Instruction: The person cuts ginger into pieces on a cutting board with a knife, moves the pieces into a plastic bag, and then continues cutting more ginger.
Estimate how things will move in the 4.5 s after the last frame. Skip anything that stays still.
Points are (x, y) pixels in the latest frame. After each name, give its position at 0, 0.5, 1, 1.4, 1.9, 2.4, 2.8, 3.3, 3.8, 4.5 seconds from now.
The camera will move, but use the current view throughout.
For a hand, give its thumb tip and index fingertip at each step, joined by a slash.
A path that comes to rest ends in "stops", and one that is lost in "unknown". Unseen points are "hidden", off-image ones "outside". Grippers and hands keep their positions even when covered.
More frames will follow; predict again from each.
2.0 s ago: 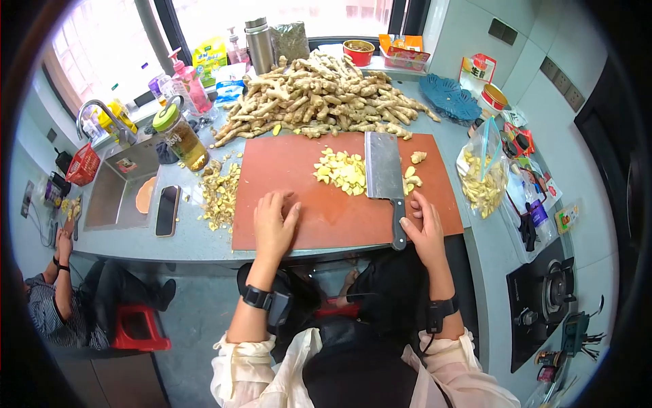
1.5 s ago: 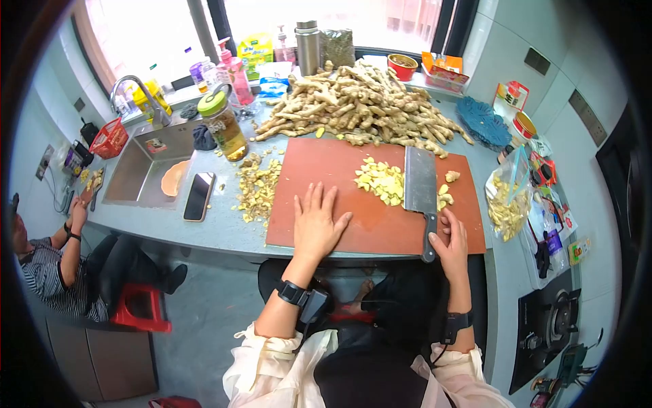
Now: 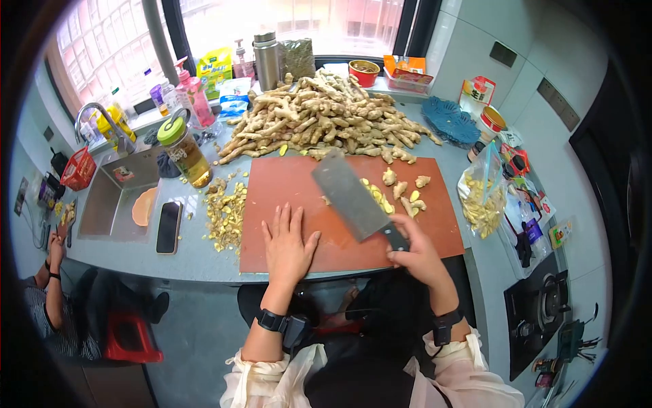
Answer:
steel cleaver with black handle: (359, 204) (379, 198) (428, 190) (433, 188) (431, 189) (423, 192) (400, 196) (334, 224) (328, 223) (328, 220)
small knob of ginger: (389, 176) (389, 176) (389, 176) (390, 172) (341, 183) (325, 231) stops
left hand: (317, 235)/(298, 210) (315, 235)/(298, 210) (384, 191)/(379, 167) (394, 178)/(388, 166) (344, 193)/(346, 175) (322, 241)/(326, 225) (322, 246)/(319, 238) stops
right hand: (391, 255)/(389, 220) (404, 249)/(405, 216) (429, 231)/(439, 212) (432, 230)/(443, 212) (433, 230)/(441, 211) (426, 233)/(435, 213) (416, 245)/(422, 218) (377, 260)/(368, 231) (367, 258)/(356, 231) (372, 257)/(358, 229)

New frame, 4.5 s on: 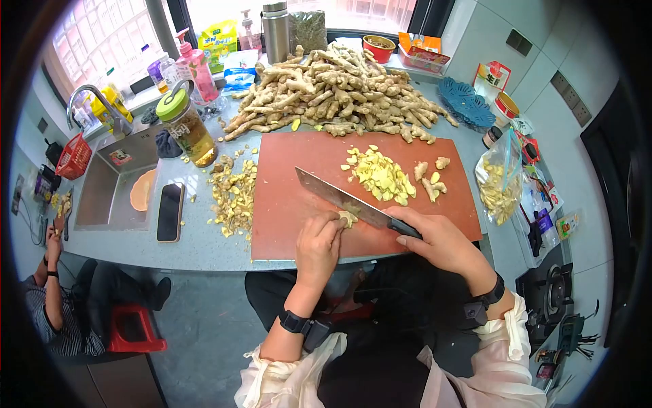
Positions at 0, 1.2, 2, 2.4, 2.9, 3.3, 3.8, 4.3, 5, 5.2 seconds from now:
steel cleaver with black handle: (352, 202) (353, 200) (354, 200) (350, 204) (333, 195) (358, 192) (353, 200) (365, 192) (373, 191) (374, 190)
right hand: (402, 243)/(388, 213) (402, 244)/(390, 214) (401, 246)/(391, 216) (399, 246)/(389, 219) (378, 235)/(372, 214) (400, 240)/(394, 211) (398, 247)/(391, 220) (398, 233)/(394, 209) stops

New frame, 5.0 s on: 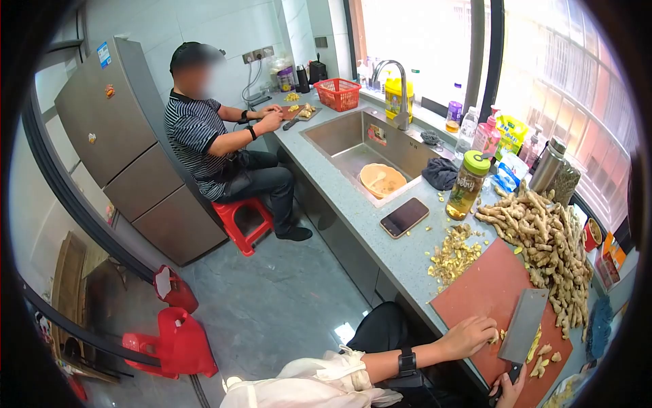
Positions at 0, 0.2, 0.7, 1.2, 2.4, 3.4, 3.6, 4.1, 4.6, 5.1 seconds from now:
steel cleaver with black handle: (522, 335) (523, 334) (522, 334) (524, 334) (518, 333) (510, 327) (510, 320) (507, 330) (521, 333) (515, 333)

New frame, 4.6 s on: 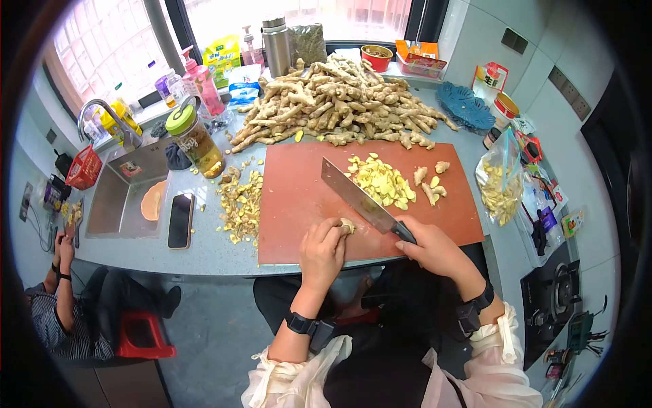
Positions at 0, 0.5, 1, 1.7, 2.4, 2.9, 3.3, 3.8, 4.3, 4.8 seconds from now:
steel cleaver with black handle: (365, 201) (355, 209) (339, 204) (358, 212) (357, 209) (337, 201) (360, 215) (366, 211) (360, 208) (358, 211)
right hand: (399, 247)/(396, 228) (398, 254)/(392, 234) (377, 243)/(378, 227) (397, 252)/(391, 234) (400, 254)/(392, 232) (379, 244)/(377, 225) (400, 258)/(398, 238) (400, 254)/(398, 238) (403, 255)/(396, 233) (399, 255)/(391, 233)

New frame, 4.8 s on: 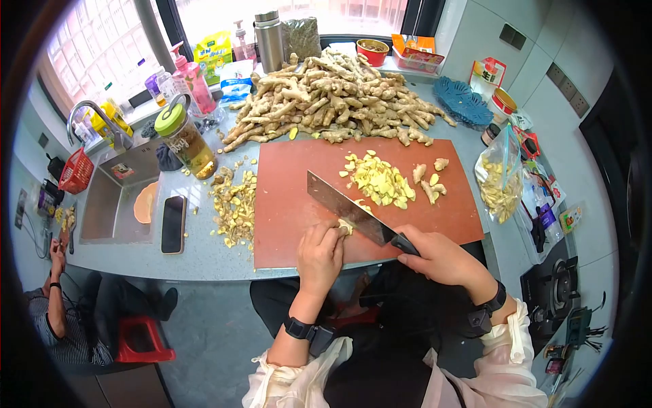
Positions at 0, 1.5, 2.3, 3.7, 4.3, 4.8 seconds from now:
steel cleaver with black handle: (358, 212) (352, 206) (345, 209) (445, 201) (447, 207) (461, 197)
small knob of ginger: (344, 226) (344, 227) (345, 228) (327, 221) (330, 213) (331, 213)
left hand: (341, 236)/(341, 232) (342, 236)/(341, 233) (340, 237)/(340, 233) (329, 228)/(323, 221) (330, 228)/(319, 210) (331, 228)/(320, 211)
right hand: (401, 257)/(393, 235) (398, 255)/(390, 233) (385, 251)/(385, 232) (450, 245)/(444, 231) (455, 249)/(451, 227) (467, 238)/(461, 220)

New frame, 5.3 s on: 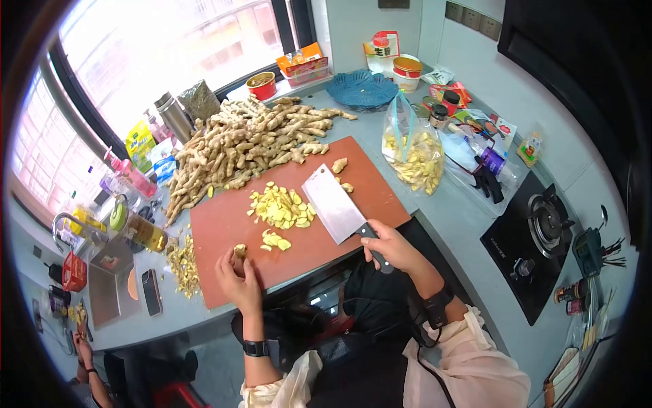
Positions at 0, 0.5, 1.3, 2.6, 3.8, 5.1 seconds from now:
steel cleaver with black handle: (340, 211) (328, 203) (329, 203) (329, 203) (324, 213) (291, 249)
clear zip bag of ginger slices: (413, 151) (413, 151) (411, 143) (407, 159) (394, 162) (394, 162)
left hand: (244, 263)/(231, 252) (246, 263)/(232, 252) (288, 233)/(275, 210) (370, 187)/(378, 180) (278, 253)/(261, 226) (249, 233)/(241, 217)
right hand: (362, 241)/(356, 231) (357, 227)/(364, 212) (410, 176)/(406, 166) (429, 169)/(427, 155) (363, 247)/(361, 226) (331, 279)/(324, 259)

